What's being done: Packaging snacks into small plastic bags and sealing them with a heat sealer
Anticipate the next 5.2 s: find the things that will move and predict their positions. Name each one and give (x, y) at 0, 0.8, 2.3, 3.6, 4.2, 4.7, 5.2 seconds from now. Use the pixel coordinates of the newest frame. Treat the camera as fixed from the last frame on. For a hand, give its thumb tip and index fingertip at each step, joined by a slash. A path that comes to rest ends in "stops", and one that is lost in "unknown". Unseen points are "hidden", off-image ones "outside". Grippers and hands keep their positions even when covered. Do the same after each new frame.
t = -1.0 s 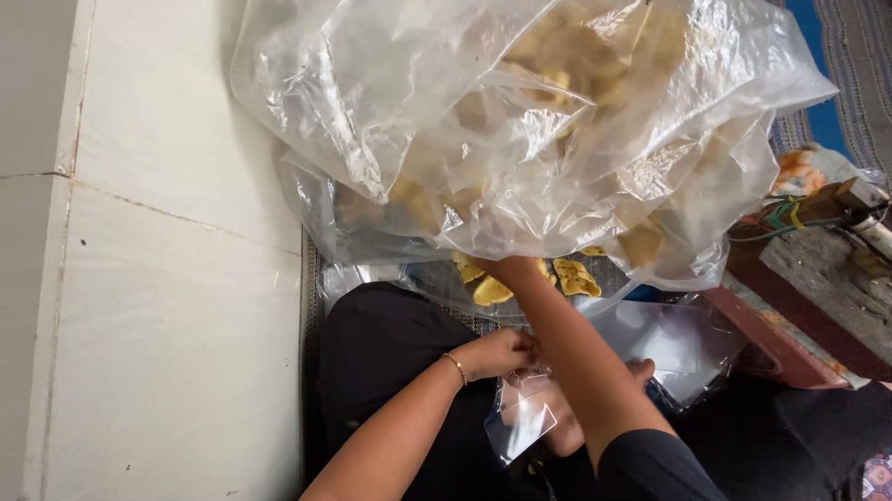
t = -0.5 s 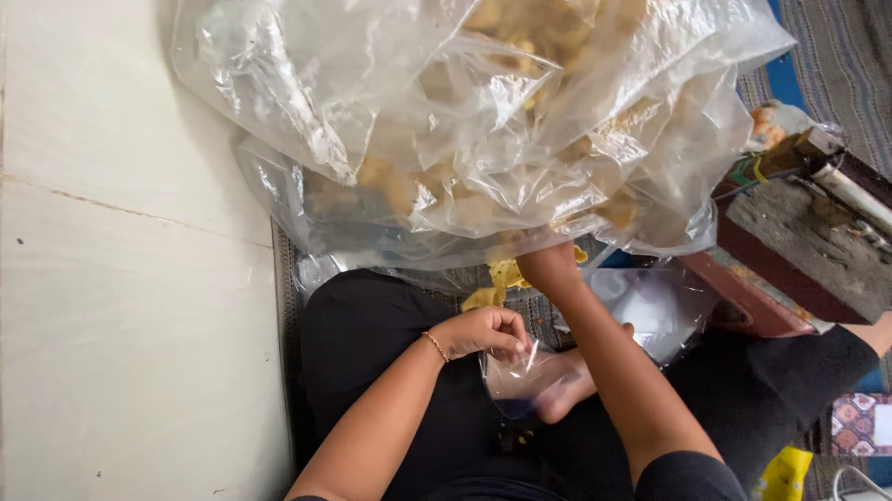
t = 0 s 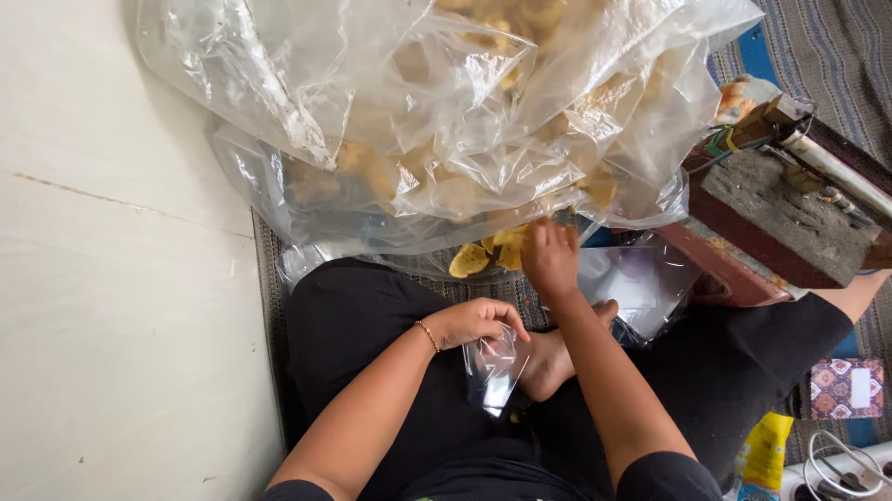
small clear plastic bag: (493, 370) (490, 321) (500, 332) (512, 350) (532, 354) (542, 372) (562, 388)
handful of yellow chips: hidden (516, 256) (570, 277) (547, 305) (563, 330) (563, 363) (584, 370)
left hand: (503, 338)/(524, 333) (485, 298)/(507, 286) (485, 299)/(501, 296) (522, 327)/(518, 311) (527, 323)/(524, 317) (532, 346)/(546, 313) (555, 368)/(578, 343)
right hand: (527, 241)/(534, 233) (519, 269)/(511, 253) (606, 280)/(608, 257) (541, 327)/(571, 273) (563, 346)/(577, 308) (579, 369)/(579, 353) (593, 391)/(595, 349)

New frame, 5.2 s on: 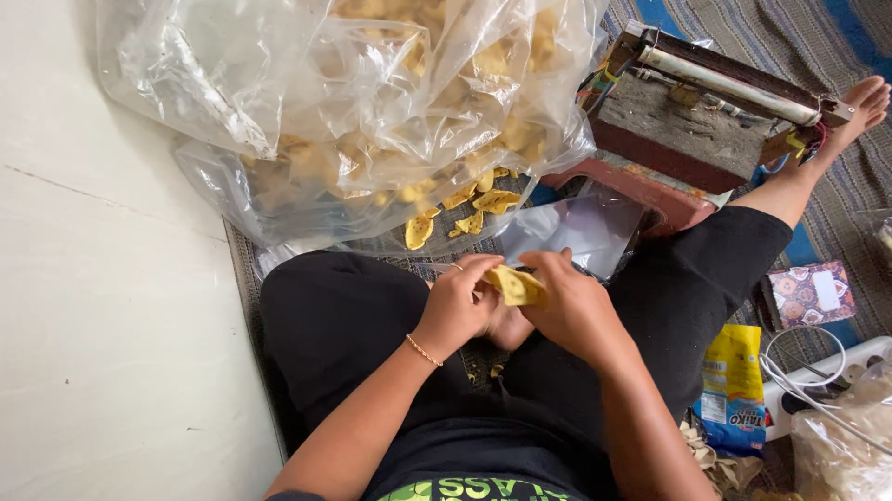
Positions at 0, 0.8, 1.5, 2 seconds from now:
small clear plastic bag: (499, 305) (514, 301) (501, 308) (455, 355)
handful of yellow chips: (514, 285) (514, 279) (498, 293) (459, 348)
left hand: (490, 289)/(503, 261) (487, 290)/(502, 263) (483, 299)/(504, 263) (457, 357)/(472, 336)
right hand: (527, 303)/(521, 265) (546, 273)/(543, 266) (505, 331)/(501, 291) (479, 302)/(482, 305)

